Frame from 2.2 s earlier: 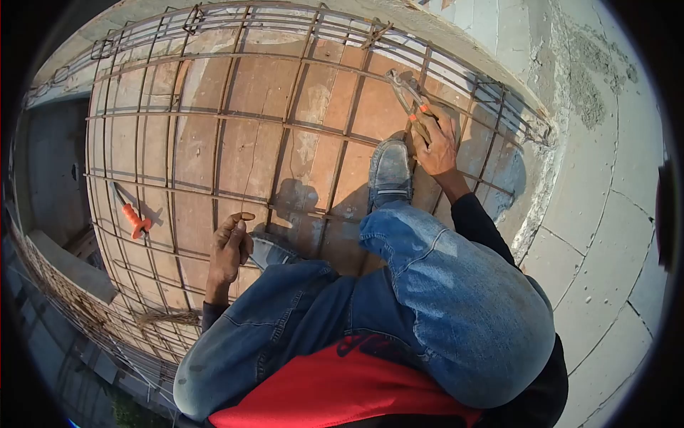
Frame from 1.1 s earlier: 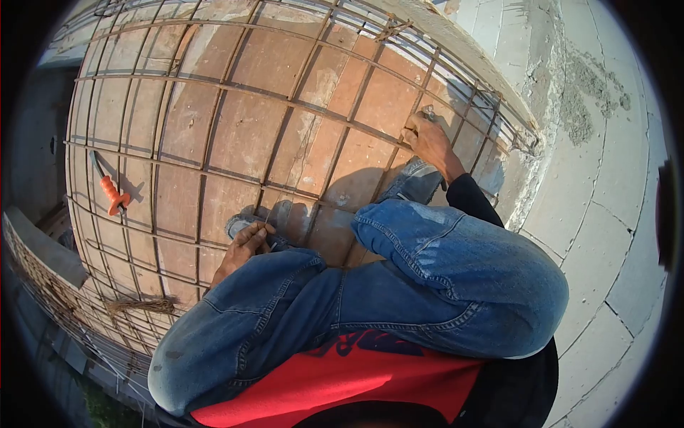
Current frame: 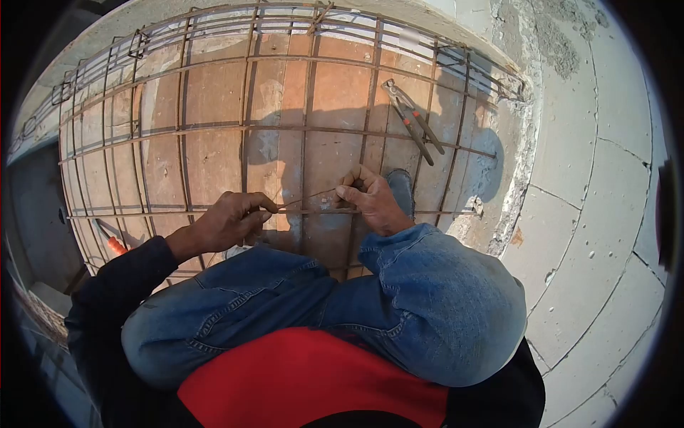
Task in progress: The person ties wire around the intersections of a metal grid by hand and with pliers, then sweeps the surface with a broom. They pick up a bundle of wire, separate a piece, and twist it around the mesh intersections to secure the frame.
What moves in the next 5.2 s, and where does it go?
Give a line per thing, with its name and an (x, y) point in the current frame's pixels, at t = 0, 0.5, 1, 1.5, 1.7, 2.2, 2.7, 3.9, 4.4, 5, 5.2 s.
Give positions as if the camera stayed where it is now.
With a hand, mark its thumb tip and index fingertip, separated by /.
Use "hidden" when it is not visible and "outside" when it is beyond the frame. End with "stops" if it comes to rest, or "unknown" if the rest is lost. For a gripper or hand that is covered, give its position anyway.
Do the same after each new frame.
pincer pliers with orange-banded handles: (413, 119) (413, 119) (413, 119) (413, 119) (413, 119) (413, 119) (413, 119) (404, 154) (394, 148) (393, 168) (420, 158)
thin strand of tie wire: (307, 197) (335, 156) (350, 144) (364, 139) (372, 139) (411, 125) (462, 110) (374, 147) (373, 147) (365, 138) hidden
left hand: (268, 212)/(276, 210) (326, 165)/(329, 166) (339, 156)/(341, 155) (356, 150)/(350, 148) (366, 139)/(361, 136) (405, 125)/(400, 120) (534, 142)/(525, 125) (367, 146)/(379, 151) (370, 149)/(380, 152) (391, 145)/(406, 143) (406, 137)/(414, 140)
right hand: (340, 188)/(342, 186) (402, 128)/(402, 120) (381, 124)/(375, 119) (378, 134)/(380, 131) (378, 144)/(379, 140) (363, 155)/(362, 143) (365, 131)/(371, 119) (417, 172)/(422, 158) (407, 172)/(402, 155) (385, 182)/(388, 194) (425, 197)/(436, 172)

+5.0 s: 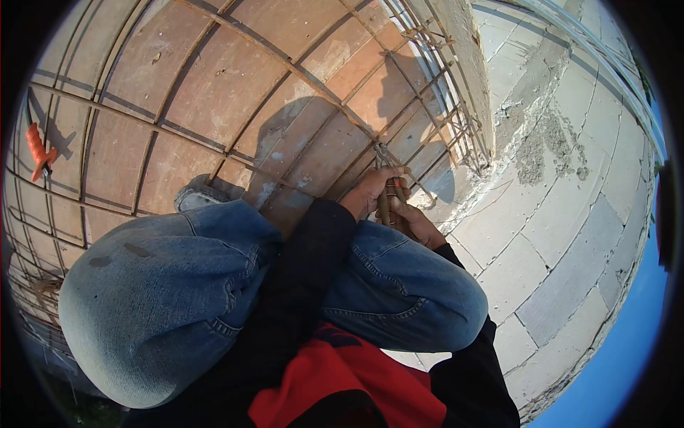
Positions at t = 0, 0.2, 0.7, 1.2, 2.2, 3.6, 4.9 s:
pincer pliers with orange-banded handles: (389, 186) (406, 186) (401, 183) (407, 181) (403, 178) (388, 121) (424, 177)
thin strand of tie wire: (378, 148) hidden hidden hidden hidden (387, 161) (380, 164)
left hand: (400, 169)/(407, 172) (407, 166)/(410, 171) (406, 158)/(410, 165) (405, 151)/(410, 164) (409, 155)/(407, 172) (419, 110)/(417, 121) (426, 125)/(403, 128)
right hand: (393, 202)/(381, 208) (401, 220)/(416, 205) (414, 206)/(397, 212) (410, 213)/(415, 215) (423, 211)/(427, 210) (420, 220)/(427, 189) (422, 202)/(428, 182)

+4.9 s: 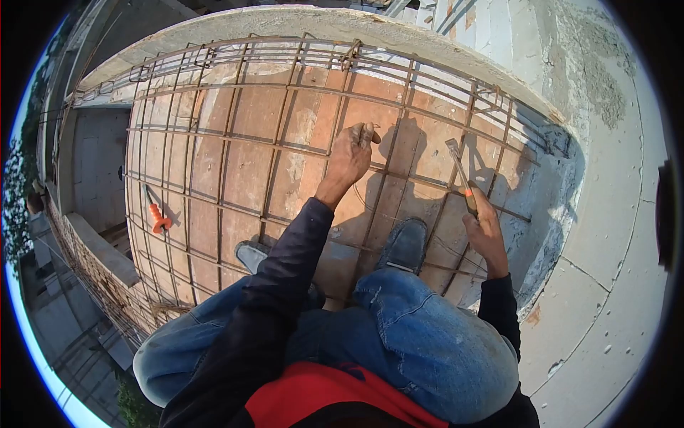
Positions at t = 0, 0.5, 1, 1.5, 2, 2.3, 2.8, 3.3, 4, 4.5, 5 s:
pincer pliers with orange-banded handles: (467, 189) (460, 174) stops
thin strand of tie wire: (359, 187) (334, 136) (57, 204) (120, 180) (173, 130) (206, 107) (237, 116) (279, 66) (287, 68) (271, 80) (270, 91)
left hand: (374, 125)/(374, 143) (505, 37)/(475, 50) unknown
right hand: (466, 218)/(462, 190) (516, 54)/(503, 25) unknown

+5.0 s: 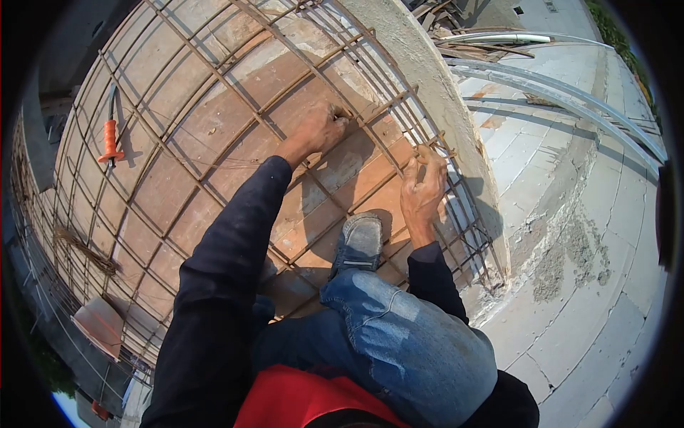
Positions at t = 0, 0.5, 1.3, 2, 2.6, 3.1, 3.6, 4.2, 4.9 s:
thin strand of tie wire: (351, 118) (356, 130) (365, 126) (357, 163) (339, 127) (376, 170) (372, 188) (224, 233) (313, 171)
left hand: (345, 121)/(345, 117) (352, 133)/(349, 131) (378, 145)/(369, 152) (366, 169)/(361, 175) (339, 141)/(334, 152) (373, 175)/(373, 176) (345, 212)/(342, 208) (136, 352)/(142, 337) (307, 196)/(309, 178)
right hand: (416, 162)/(424, 150) (444, 169)/(453, 143) (443, 172)/(447, 148) (402, 170)/(414, 152) (381, 148)/(391, 136) (390, 135)/(380, 142) (423, 154)/(409, 158) (375, 102)/(355, 108) (325, 114)/(320, 128)

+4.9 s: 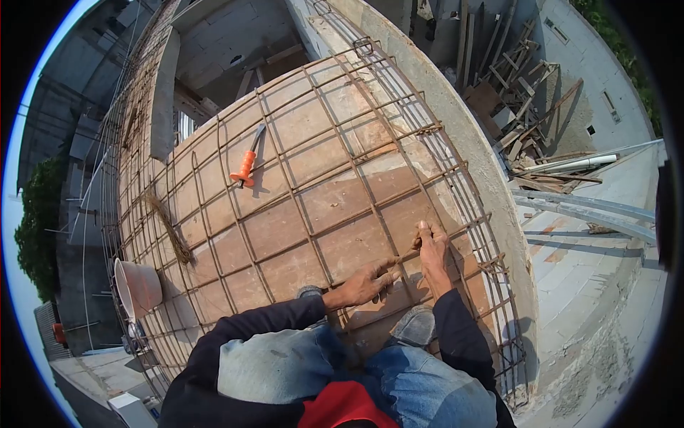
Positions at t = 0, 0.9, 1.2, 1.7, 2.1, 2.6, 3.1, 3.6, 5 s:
pincer pliers with orange-banded handles: (458, 361) (458, 361) (458, 361) hidden hidden hidden hidden hidden (473, 307)
thin strand of tie wire: (404, 258) (416, 200) (415, 198) (416, 184) (418, 178) hidden hidden hidden (430, 214)
left hand: (396, 272)/(399, 262) (406, 218)/(408, 211) (405, 213)/(409, 207) (413, 190)/(416, 191) (413, 164)/(410, 169) (436, 175)/(431, 173) (427, 225)/(427, 200) (437, 241)/(438, 222) (427, 198)/(429, 207)
right hand: (422, 220)/(417, 229) (417, 167)/(419, 165) (414, 167)/(419, 166) (419, 185)/(423, 175) (428, 195)/(426, 185) (418, 200)/(414, 189) (407, 207)/(409, 188) (421, 216)/(429, 197) (489, 333)/(495, 316)

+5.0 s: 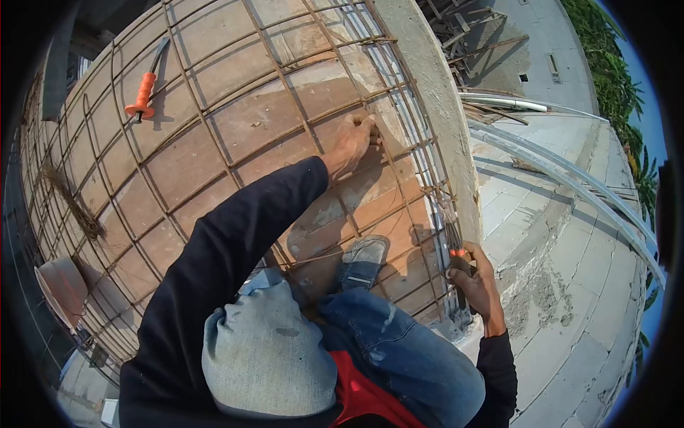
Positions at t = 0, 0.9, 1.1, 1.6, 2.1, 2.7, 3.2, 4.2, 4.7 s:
pincer pliers with orange-banded handles: (456, 253) (374, 102) (379, 113) (399, 105) (388, 106) (398, 105) (388, 108) (395, 116) (381, 136)
thin strand of tie wire: (376, 134) (362, 109) hidden hidden hidden hidden hidden hidden (457, 164)
left hand: (374, 117)/(374, 125) (362, 106)/(368, 113) (373, 91)/(397, 108) (398, 95)/(404, 101) (388, 85)/(407, 100) (397, 93)/(404, 102) (383, 87)/(402, 99) (405, 100)/(409, 106) (384, 114)/(386, 121)
right hand: (455, 270)/(457, 251) (390, 111)/(393, 114) (382, 108)/(388, 116) (440, 128)/(440, 108) (436, 136)/(440, 130) (457, 130)/(457, 104) (428, 126)/(431, 134) (416, 140)/(431, 125) (425, 170)/(408, 171)

